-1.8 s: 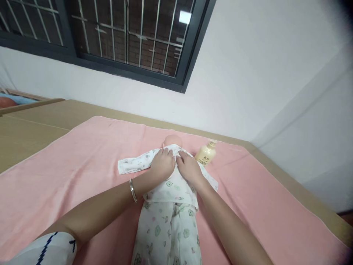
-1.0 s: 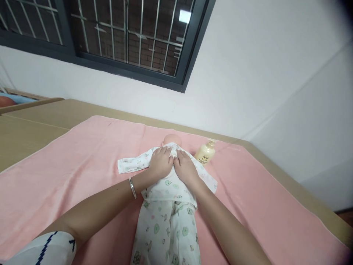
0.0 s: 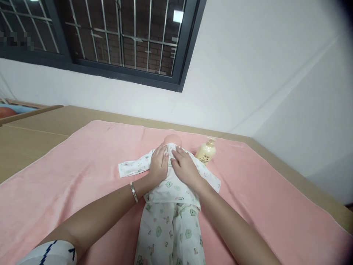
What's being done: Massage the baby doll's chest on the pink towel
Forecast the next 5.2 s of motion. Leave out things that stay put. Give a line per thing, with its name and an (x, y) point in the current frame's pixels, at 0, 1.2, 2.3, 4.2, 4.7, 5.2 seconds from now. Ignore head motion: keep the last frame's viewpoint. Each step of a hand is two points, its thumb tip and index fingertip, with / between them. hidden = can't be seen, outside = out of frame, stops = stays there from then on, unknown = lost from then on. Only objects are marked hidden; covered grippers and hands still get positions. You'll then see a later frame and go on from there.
left hand: (166, 153)/(168, 145) (195, 127)/(202, 135) (170, 125)/(184, 130) (205, 189)/(201, 164) (169, 137)/(175, 137) (168, 150)/(170, 145)
right hand: (173, 158)/(171, 149) (207, 151)/(209, 136) (205, 142)/(206, 141) (208, 165)/(200, 142) (176, 161)/(168, 144) (171, 156)/(167, 148)

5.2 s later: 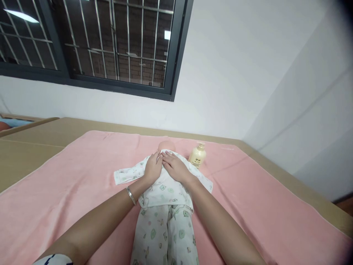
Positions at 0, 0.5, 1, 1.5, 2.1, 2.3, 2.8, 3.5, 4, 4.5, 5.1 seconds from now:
left hand: (161, 155)/(163, 150) (160, 156)/(164, 153) (160, 157)/(164, 153) (161, 158)/(162, 154) (167, 162)/(164, 155) (167, 163)/(163, 154) (166, 163)/(164, 155) (165, 162)/(164, 154) (164, 159)/(163, 154) stops
right hand: (163, 161)/(160, 154) (165, 161)/(168, 154) (164, 162)/(168, 154) (168, 159)/(169, 151) (171, 160)/(171, 156) (171, 160)/(172, 156) (171, 160)/(172, 155) (171, 157)/(169, 153) (170, 159)/(170, 155) (170, 160)/(168, 159) (168, 162)/(167, 160)

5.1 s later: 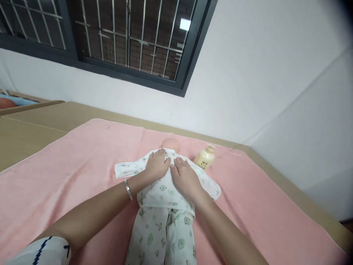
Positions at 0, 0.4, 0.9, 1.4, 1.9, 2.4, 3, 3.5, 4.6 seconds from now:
baby doll in white patterned pajamas: (166, 196) (166, 197) (168, 198) (169, 199) (169, 198) (169, 198) (170, 198) (171, 200) (183, 207)
left hand: (169, 158)/(168, 152) (171, 161)/(169, 153) (172, 162)/(170, 153) (174, 165)/(173, 156) (172, 160)/(174, 158) (168, 157)/(171, 153) (166, 156)/(169, 152) (168, 160)/(171, 153) (199, 136)/(204, 144)
right hand: (174, 163)/(172, 160) (176, 163)/(174, 159) (177, 160)/(177, 152) (178, 160)/(174, 154) (178, 160)/(176, 153) (179, 158)/(177, 151) (173, 163)/(171, 152) (175, 161)/(171, 153) (212, 153)/(209, 143)

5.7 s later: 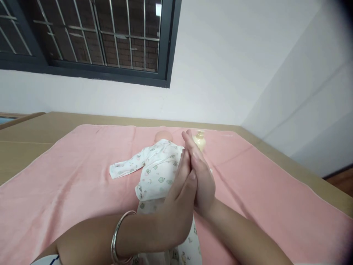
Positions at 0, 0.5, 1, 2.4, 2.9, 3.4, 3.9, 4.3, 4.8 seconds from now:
left hand: (194, 168)/(193, 154) (162, 168)/(172, 157) (182, 179)/(186, 160) (160, 148)/(164, 144) (160, 151)/(161, 144) (160, 150)/(159, 144) (162, 150)/(162, 145) (163, 152)/(165, 147) (162, 151)/(162, 146)
right hand: (191, 148)/(185, 130) (175, 213)/(178, 162) (181, 211)/(194, 158) (163, 155)/(159, 147) (164, 157)/(160, 148) (165, 159)/(166, 149) (167, 155)/(168, 148) (169, 149)/(168, 147) (169, 150)/(168, 150)

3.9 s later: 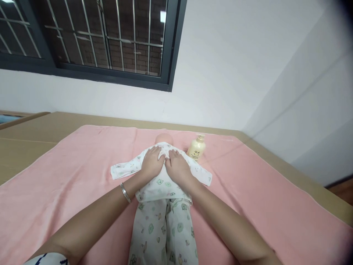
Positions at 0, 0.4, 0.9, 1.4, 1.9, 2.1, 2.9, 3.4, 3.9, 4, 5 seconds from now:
right hand: (168, 158)/(169, 151) (170, 152)/(169, 150) (170, 153)/(168, 153) (169, 156)/(169, 159) (170, 152)/(170, 154) (166, 156)/(169, 161) (166, 152)/(169, 153) (167, 152)/(167, 152) (164, 157)/(163, 151) (167, 154)/(164, 149) (168, 155)/(166, 154)

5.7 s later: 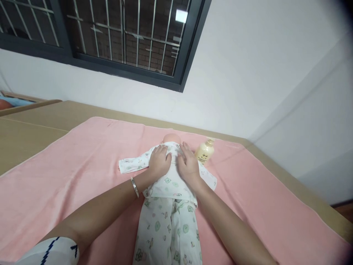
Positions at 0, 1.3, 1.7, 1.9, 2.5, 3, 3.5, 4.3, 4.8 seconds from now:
left hand: (169, 153)/(169, 147) (193, 132)/(201, 136) (196, 132)/(208, 137) (195, 136)/(211, 139) (191, 166)/(192, 154) (180, 149)/(182, 137) (172, 154)/(174, 149) (175, 161)/(179, 153) (173, 160)/(175, 152)
right hand: (178, 154)/(177, 144) (212, 144)/(209, 137) (207, 142)/(205, 138) (200, 142)/(203, 138) (196, 152)/(192, 142) (186, 158)/(179, 145) (173, 157)/(173, 148) (177, 154)/(174, 149) (178, 154)/(174, 149)

